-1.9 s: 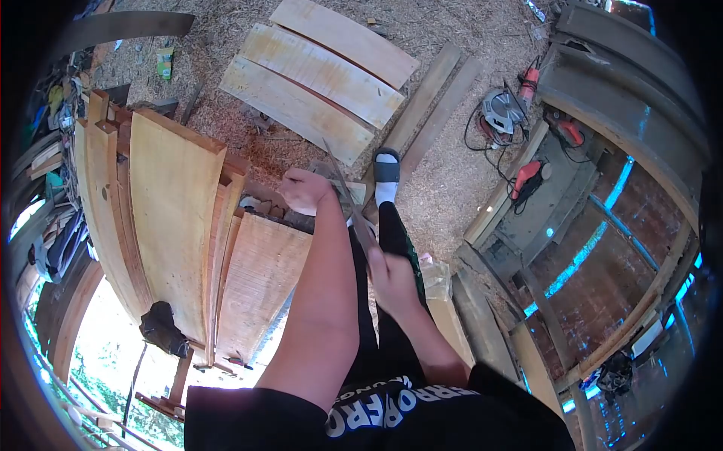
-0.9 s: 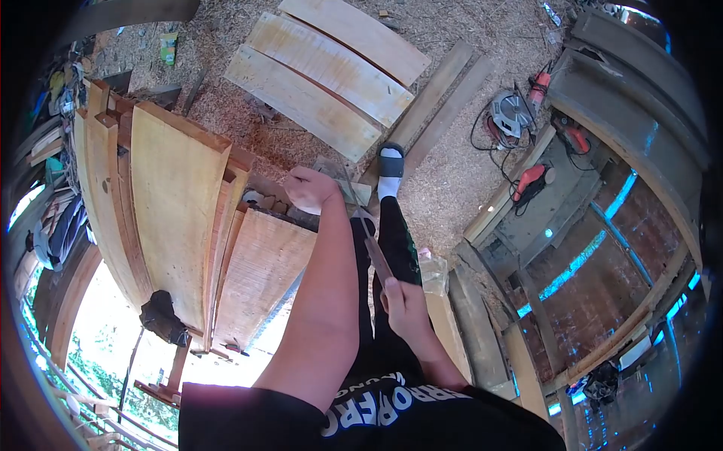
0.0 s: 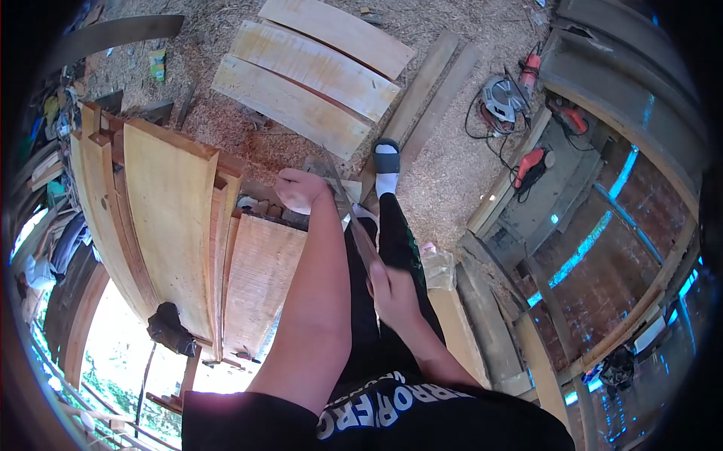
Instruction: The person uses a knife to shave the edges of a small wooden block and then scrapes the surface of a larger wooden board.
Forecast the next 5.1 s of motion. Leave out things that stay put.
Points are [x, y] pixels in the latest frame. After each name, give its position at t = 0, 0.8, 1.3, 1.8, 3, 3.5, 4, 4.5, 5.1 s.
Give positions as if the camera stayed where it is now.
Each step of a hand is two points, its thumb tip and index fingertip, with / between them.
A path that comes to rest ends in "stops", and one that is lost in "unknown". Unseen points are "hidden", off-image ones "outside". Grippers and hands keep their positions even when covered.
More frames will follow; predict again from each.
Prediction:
hand saw with wooden handle: [354, 220] [369, 248] [379, 275] [347, 212] [354, 213] [355, 211] [355, 214] [373, 243] [363, 225]
left hand: [280, 170]/[291, 176] [280, 175]/[288, 178] [280, 172]/[288, 173] [278, 172]/[288, 171] [285, 181]/[276, 178] [285, 177]/[283, 175] stops
right hand: [375, 263]/[375, 289] [400, 291]/[402, 320] [410, 319]/[405, 341] [378, 252]/[381, 268] [375, 245]/[371, 220] [378, 245]/[374, 221] [377, 247]/[375, 223] [392, 269]/[390, 246] [381, 257]/[381, 233]

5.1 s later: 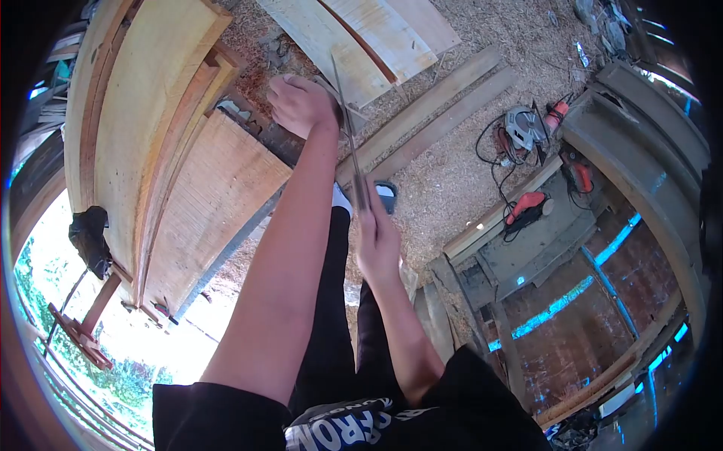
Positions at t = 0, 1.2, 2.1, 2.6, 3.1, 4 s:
hand saw with wooden handle: [355, 161] [361, 201] [342, 115] [367, 206] [356, 163] [354, 178]
right hand: [363, 211]/[373, 181] [373, 238]/[378, 209] [352, 178]/[359, 152] [382, 258]/[384, 231] [368, 210]/[377, 179] [363, 225]/[371, 197]

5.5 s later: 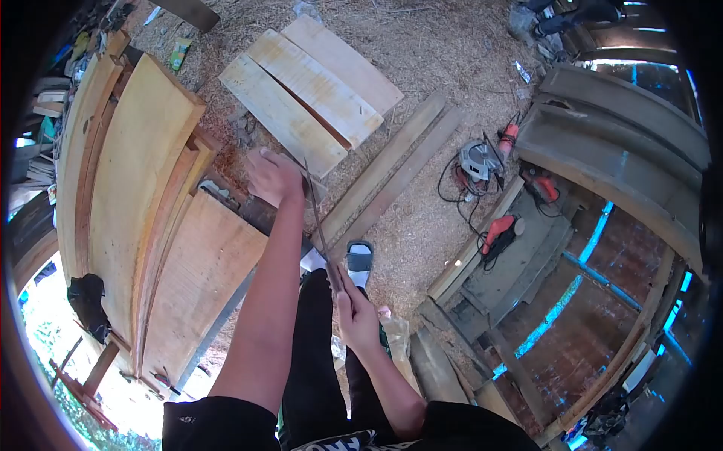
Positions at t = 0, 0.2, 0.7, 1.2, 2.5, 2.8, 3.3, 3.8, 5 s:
hand saw with wooden handle: [324, 244] [324, 240] [328, 248] [338, 278] [333, 267] [333, 279] [334, 283] [312, 302] [318, 291]
small wooden block: [305, 185] [303, 185] [304, 184] [306, 183] [304, 183] [303, 183] [303, 182] [299, 186] [276, 190]
left hand: [264, 149]/[260, 151] [261, 151]/[258, 153] [260, 151]/[258, 155] [262, 151]/[260, 153] [266, 144]/[262, 149] [264, 147]/[262, 150] [266, 147]/[263, 149] [260, 152]/[259, 151] [240, 172]/[233, 168]
right hand: [339, 286]/[344, 259] [334, 287]/[342, 260] [339, 289]/[346, 262] [348, 330]/[355, 303] [347, 346]/[363, 275] [339, 350]/[355, 301] [349, 346]/[363, 312] [332, 360]/[365, 310] [329, 355]/[341, 320]

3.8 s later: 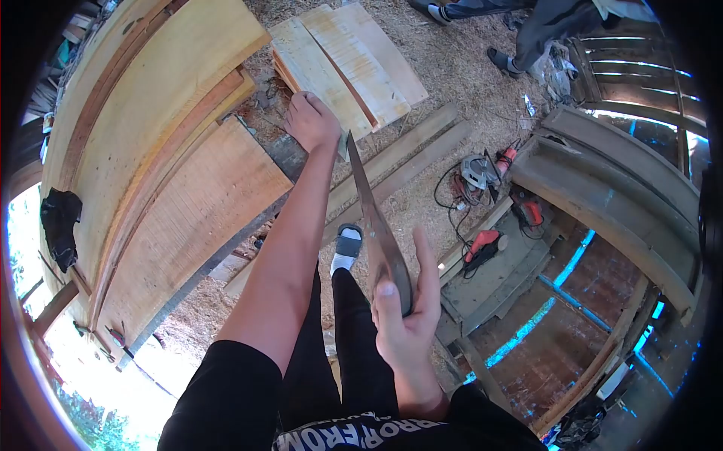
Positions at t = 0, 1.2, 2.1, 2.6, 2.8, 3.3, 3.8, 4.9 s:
hand saw with wooden handle: [373, 214] [343, 235] [373, 206] [369, 188] [354, 179] [353, 167] [360, 157] [354, 163]
small wooden block: [337, 138] [321, 131] [310, 137] [307, 151] [313, 155] [321, 150] [319, 144] [334, 136]
left hand: [311, 95]/[308, 95] [292, 103]/[285, 98] [284, 126]/[276, 110] [296, 161]/[284, 140] [297, 167]/[294, 146] [315, 159]/[318, 142] [317, 158]/[313, 141] [333, 123]/[325, 121]
right hand: [384, 281]/[422, 231] [343, 306]/[362, 268] [367, 267]/[383, 242] [367, 245]/[383, 218] [356, 234]/[371, 207] [357, 218]/[372, 193] [363, 212]/[377, 188] [357, 217]/[372, 191]

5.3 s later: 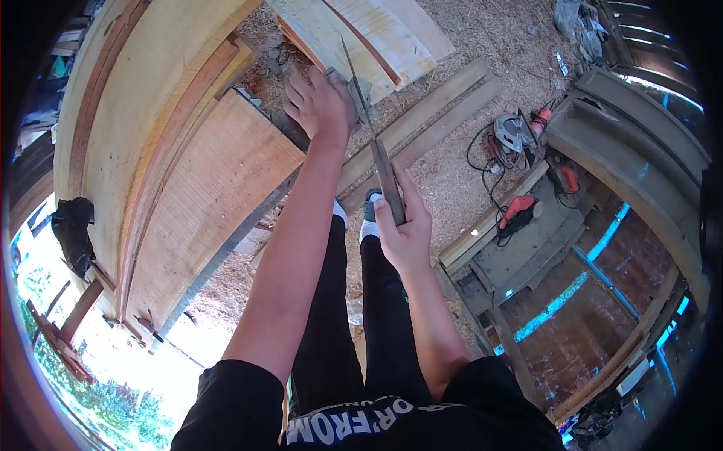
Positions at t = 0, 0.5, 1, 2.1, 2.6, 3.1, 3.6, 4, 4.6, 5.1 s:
hand saw with wooden handle: [373, 135] [381, 143] [375, 135] [368, 121] [375, 144] [380, 152] [369, 119] [374, 128] [378, 136] [367, 104]
right hand: [382, 201]/[399, 162] [391, 229]/[413, 174] [388, 195]/[395, 167] [384, 176]/[390, 150] [392, 197]/[397, 171] [396, 203]/[398, 176] [391, 172]/[393, 152] [394, 191]/[396, 170] [398, 178]/[401, 152] [385, 154]/[387, 136]

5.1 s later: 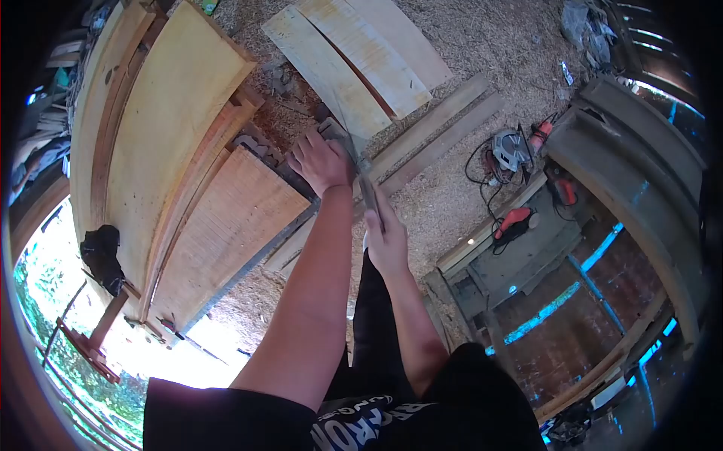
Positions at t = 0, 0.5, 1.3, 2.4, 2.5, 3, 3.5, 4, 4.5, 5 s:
hand saw with wooden handle: [358, 167] [374, 210] [362, 163] [360, 169] [371, 209] [371, 209] [364, 176] [374, 224] [375, 224] [365, 182]
right hand: [373, 215]/[376, 193] [383, 251]/[393, 224] [370, 211]/[381, 182] [369, 217]/[375, 191] [378, 249]/[387, 222] [378, 248]/[386, 223] [368, 223]/[374, 204] [382, 268]/[386, 243] [383, 264]/[389, 241] [375, 226]/[387, 199]

